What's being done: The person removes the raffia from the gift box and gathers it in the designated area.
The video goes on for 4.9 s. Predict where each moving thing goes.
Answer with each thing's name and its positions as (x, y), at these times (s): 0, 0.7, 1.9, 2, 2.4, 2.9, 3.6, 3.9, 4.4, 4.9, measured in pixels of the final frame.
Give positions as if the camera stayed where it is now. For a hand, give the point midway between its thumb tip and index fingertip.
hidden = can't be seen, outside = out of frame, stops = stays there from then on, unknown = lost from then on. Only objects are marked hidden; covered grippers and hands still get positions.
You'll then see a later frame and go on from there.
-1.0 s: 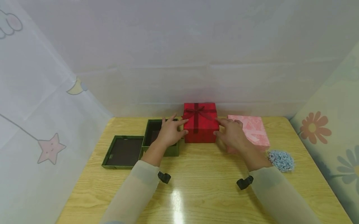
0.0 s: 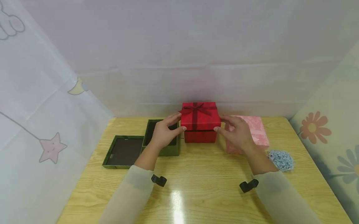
red gift box lid with ribbon bow: (200, 116) (201, 116) (202, 114) (202, 116) (201, 118) (198, 120) (192, 124) (189, 126) (182, 130) (174, 135)
left hand: (179, 120) (177, 120) (177, 123) (176, 123) (175, 125) (174, 128) (168, 133) (165, 136) (158, 140) (151, 145)
right hand: (213, 122) (217, 119) (216, 121) (215, 122) (213, 125) (210, 128) (204, 134) (200, 135) (194, 138) (186, 143)

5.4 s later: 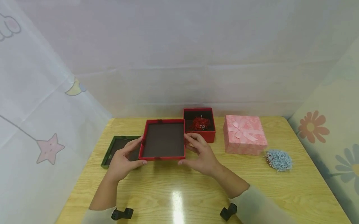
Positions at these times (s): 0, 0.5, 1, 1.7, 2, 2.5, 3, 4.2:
red gift box lid with ribbon bow: (163, 139) (155, 146) (149, 154) (146, 164) (147, 168) (149, 171) (151, 173) (154, 173)
left hand: (140, 150) (132, 156) (125, 163) (120, 174) (121, 177) (125, 180) (129, 181) (131, 180)
right hand: (177, 149) (169, 156) (163, 163) (160, 174) (160, 178) (162, 180) (164, 181) (166, 179)

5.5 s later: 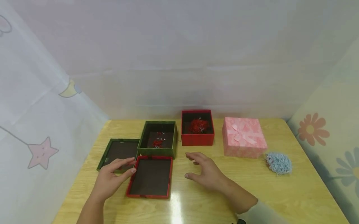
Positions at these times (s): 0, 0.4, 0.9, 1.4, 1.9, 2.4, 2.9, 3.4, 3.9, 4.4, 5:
left hand: (130, 165) (137, 155) (150, 146) (162, 138) (172, 133) (178, 130) (182, 126) stops
right hand: (180, 165) (187, 155) (192, 143) (195, 134) (196, 129) (197, 126) (196, 123) (193, 121) (192, 121) (190, 124) (191, 128)

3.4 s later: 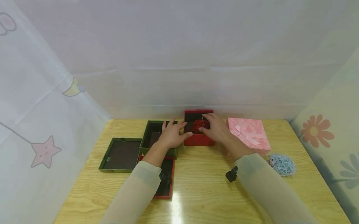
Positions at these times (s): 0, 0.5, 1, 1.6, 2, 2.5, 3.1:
right hand: (196, 121) (195, 122) (192, 124) (193, 129) (194, 127) (194, 125) (194, 122)

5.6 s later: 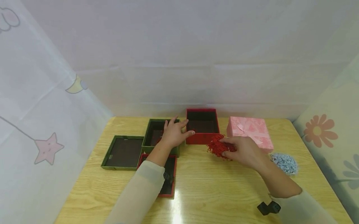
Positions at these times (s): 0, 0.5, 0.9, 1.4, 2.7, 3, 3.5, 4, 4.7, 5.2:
red raffia bunch: (221, 147) (228, 152) (235, 157) (243, 164) (266, 171) (269, 173) (270, 173) stops
right hand: (217, 148) (225, 153) (229, 158) (238, 164) (261, 173) (264, 174) (266, 173) (267, 168) (266, 151) (263, 147)

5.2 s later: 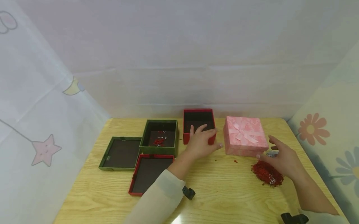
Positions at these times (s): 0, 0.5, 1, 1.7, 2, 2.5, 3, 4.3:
pink gift box lid with bow: (246, 133) (246, 133) (247, 133) (248, 133) (248, 132) (249, 125) (243, 123) (226, 120)
left hand: (216, 137) (223, 139) (226, 142) (228, 141) (228, 140) (228, 135) (220, 132) (202, 130)
right hand: (258, 145) (255, 142) (255, 142) (257, 141) (258, 139) (259, 135) (254, 134) (239, 132)

